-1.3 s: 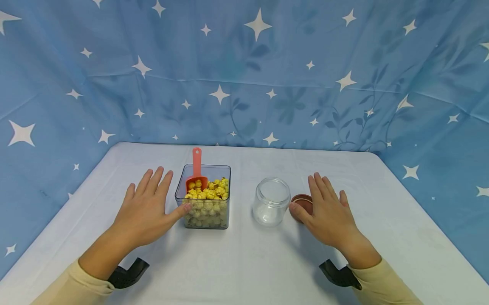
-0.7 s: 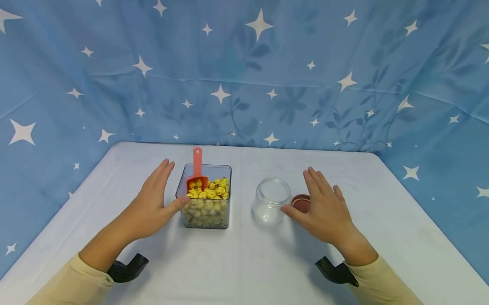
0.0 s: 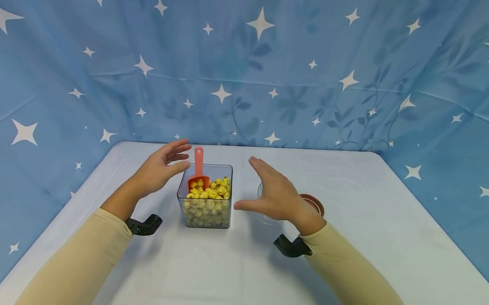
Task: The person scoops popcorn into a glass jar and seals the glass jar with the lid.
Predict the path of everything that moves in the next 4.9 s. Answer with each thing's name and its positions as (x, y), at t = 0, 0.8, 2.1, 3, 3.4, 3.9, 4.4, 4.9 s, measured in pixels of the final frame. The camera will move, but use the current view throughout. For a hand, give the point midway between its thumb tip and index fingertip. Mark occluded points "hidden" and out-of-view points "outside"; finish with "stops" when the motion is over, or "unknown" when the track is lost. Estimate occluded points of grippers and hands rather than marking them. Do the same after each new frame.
left hand: (192, 152) (204, 156) (199, 168) (193, 163) (188, 160) (183, 164) (181, 166) (186, 172)
right hand: (245, 182) (220, 182) (221, 182) unknown

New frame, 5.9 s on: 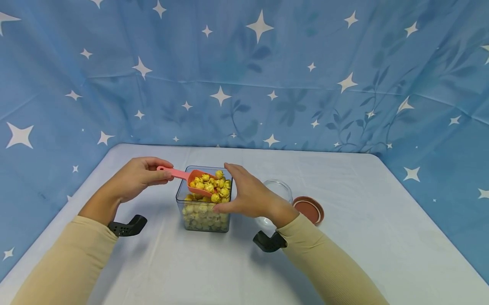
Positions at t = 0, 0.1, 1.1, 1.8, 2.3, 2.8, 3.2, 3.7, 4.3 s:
pink plastic scoop: (189, 177) (190, 177) (185, 173) (184, 169) (190, 165) (205, 168) (217, 168) (229, 170) (241, 172)
left hand: (175, 171) (174, 171) (166, 167) (165, 164) (170, 160) (186, 163) (197, 162) (211, 162) (224, 162)

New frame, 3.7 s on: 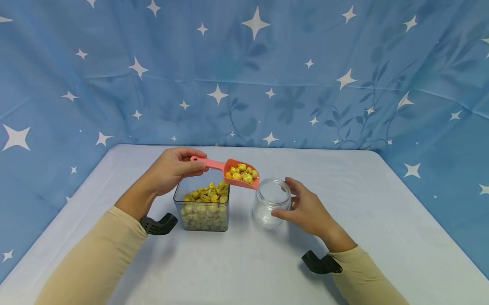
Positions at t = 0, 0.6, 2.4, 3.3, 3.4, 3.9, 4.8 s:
pink plastic scoop: (227, 169) (239, 171) (247, 173) (225, 165) (219, 165) (192, 163) (183, 168)
left hand: (208, 162) (222, 162) (236, 161) (208, 156) (201, 154) (172, 153) (169, 156)
right hand: (282, 196) (283, 195) (283, 195) (281, 188) (279, 187) (253, 180) (222, 183)

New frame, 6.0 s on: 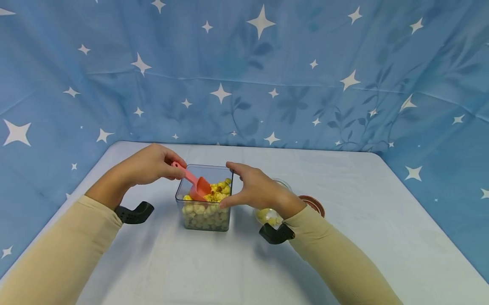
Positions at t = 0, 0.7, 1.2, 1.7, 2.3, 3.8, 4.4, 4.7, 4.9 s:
pink plastic scoop: (196, 182) (200, 182) (198, 180) (195, 182) (198, 183) (194, 173) (192, 170) stops
left hand: (190, 172) (190, 170) (186, 169) (184, 171) (187, 171) (177, 165) (173, 163) stops

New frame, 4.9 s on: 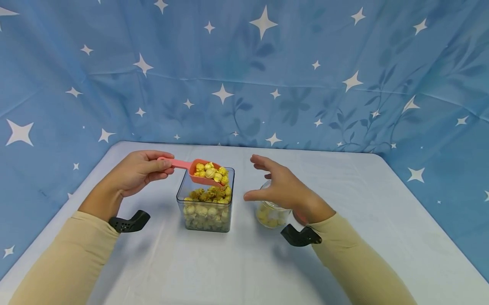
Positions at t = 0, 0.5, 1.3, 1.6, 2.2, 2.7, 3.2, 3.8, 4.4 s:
pink plastic scoop: (193, 168) (203, 162) (230, 164) (236, 167) (246, 172) (249, 173) (250, 172) (241, 168) (209, 165)
left hand: (175, 160) (182, 154) (209, 155) (217, 157) (231, 161) (236, 160) (236, 159) (225, 157) (190, 155)
right hand: (250, 176) (279, 182) (287, 197) (286, 197) (285, 199) (285, 199) (285, 199) (287, 196) (268, 184)

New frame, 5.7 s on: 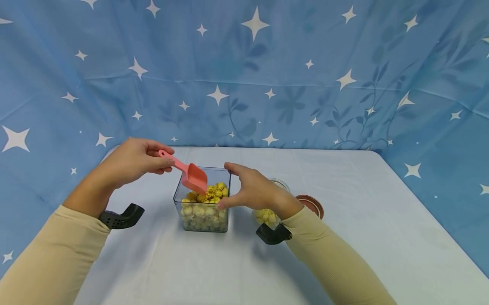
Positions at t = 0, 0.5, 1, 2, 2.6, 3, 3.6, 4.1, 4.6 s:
pink plastic scoop: (187, 170) (188, 170) (193, 177) (197, 182) (201, 184) (207, 186) (205, 183) (203, 179) (199, 177)
left hand: (176, 158) (187, 161) (191, 167) (189, 170) (195, 174) (199, 175) (195, 172) (189, 169) (183, 168)

